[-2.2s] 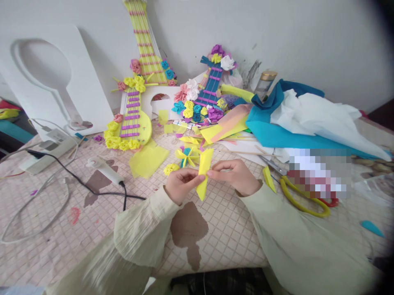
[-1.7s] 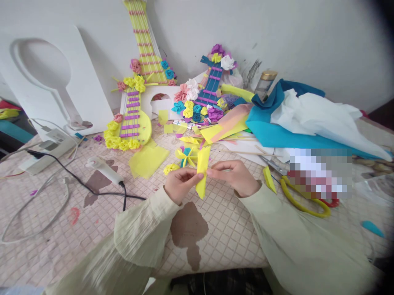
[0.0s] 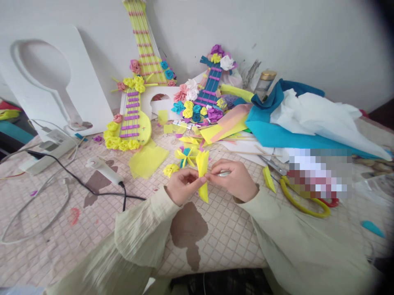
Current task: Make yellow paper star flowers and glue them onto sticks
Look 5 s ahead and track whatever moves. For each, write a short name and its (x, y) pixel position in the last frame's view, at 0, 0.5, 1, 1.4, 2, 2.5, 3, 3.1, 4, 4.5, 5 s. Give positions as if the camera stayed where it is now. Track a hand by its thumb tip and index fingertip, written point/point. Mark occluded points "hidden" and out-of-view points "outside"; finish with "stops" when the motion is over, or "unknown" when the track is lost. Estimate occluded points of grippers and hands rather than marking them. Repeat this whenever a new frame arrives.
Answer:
left hand: (207, 179)/(203, 180) (202, 174)/(198, 179) (200, 173)/(195, 178) (200, 175)/(197, 179) (200, 179)/(201, 179) (202, 180)/(203, 182) (204, 180)/(203, 183) (204, 179)/(203, 181) (195, 174)/(194, 176) (200, 178)/(200, 182) (201, 177)/(200, 183)
right hand: (207, 176)/(212, 180) (210, 174)/(209, 176) (212, 170)/(208, 170) (209, 174)/(208, 172) (209, 176)/(205, 172) (209, 179)/(206, 175) (208, 179)/(205, 176) (209, 178)/(205, 175) (210, 179)/(205, 173) (205, 180)/(204, 179) (206, 181)/(205, 180)

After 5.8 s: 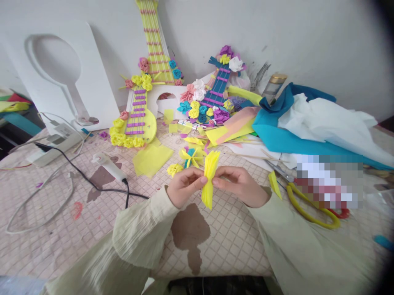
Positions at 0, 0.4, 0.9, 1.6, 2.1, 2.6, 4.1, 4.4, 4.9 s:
right hand: (213, 182)/(212, 182) (213, 183)/(211, 182) (211, 182)/(213, 183) (214, 181)/(211, 179) (213, 182)/(210, 178) (213, 186)/(210, 180) (215, 179)/(215, 169) stops

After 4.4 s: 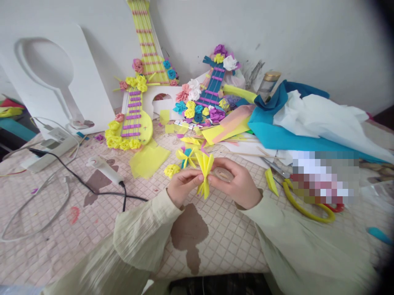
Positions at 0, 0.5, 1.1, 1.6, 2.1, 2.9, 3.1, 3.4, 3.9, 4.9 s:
right hand: (211, 178)/(211, 167) (209, 178)/(209, 168) (211, 176)/(210, 166) (210, 175)/(208, 172) (210, 178)/(207, 176) (210, 180)/(207, 174) (210, 181)/(207, 175) (210, 180)/(207, 173) (209, 179)/(208, 169) (207, 183)/(204, 178)

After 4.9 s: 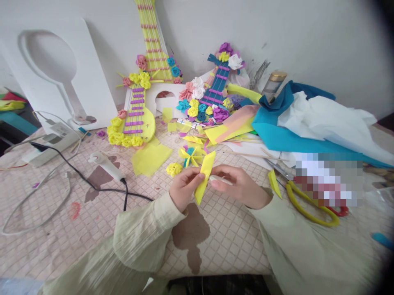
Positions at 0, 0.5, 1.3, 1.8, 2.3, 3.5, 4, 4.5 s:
pleated yellow paper: (204, 176) (204, 176) (205, 167) (204, 170) (204, 173) (211, 179) (210, 178) (206, 179)
red and yellow handled scissors: (297, 188) (297, 188) (299, 187) (299, 186) (303, 195) (242, 185) (250, 184) (278, 179)
small white thread spool: (218, 180) (216, 181) (200, 207) stops
left hand: (206, 175)/(208, 175) (209, 177)/(208, 177) (203, 174)/(200, 175) (201, 176)/(197, 176) (200, 177)/(198, 176) (204, 180)/(201, 181) (205, 180)/(202, 183) (205, 183)/(202, 185)

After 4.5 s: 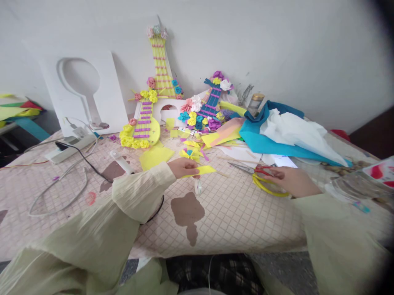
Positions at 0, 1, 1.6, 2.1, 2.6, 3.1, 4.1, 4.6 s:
pleated yellow paper: (202, 170) (202, 177) (199, 180) (200, 179) (199, 179) (202, 182) (200, 153) (201, 166)
small white thread spool: (198, 187) (213, 181) (209, 186) (211, 185) (209, 183) (210, 187) hidden hidden
left hand: (201, 173)/(199, 176) (203, 178)/(206, 180) (200, 180)/(204, 183) (202, 179)/(205, 180) (200, 180)/(203, 181) (201, 183)/(206, 186) (202, 150)/(203, 154) (203, 163)/(204, 162)
right hand: (264, 174)/(266, 172) (215, 184)/(218, 162) (218, 181)/(213, 177) (221, 176)/(220, 178) (219, 175)/(218, 177) (215, 176)/(216, 178) unknown

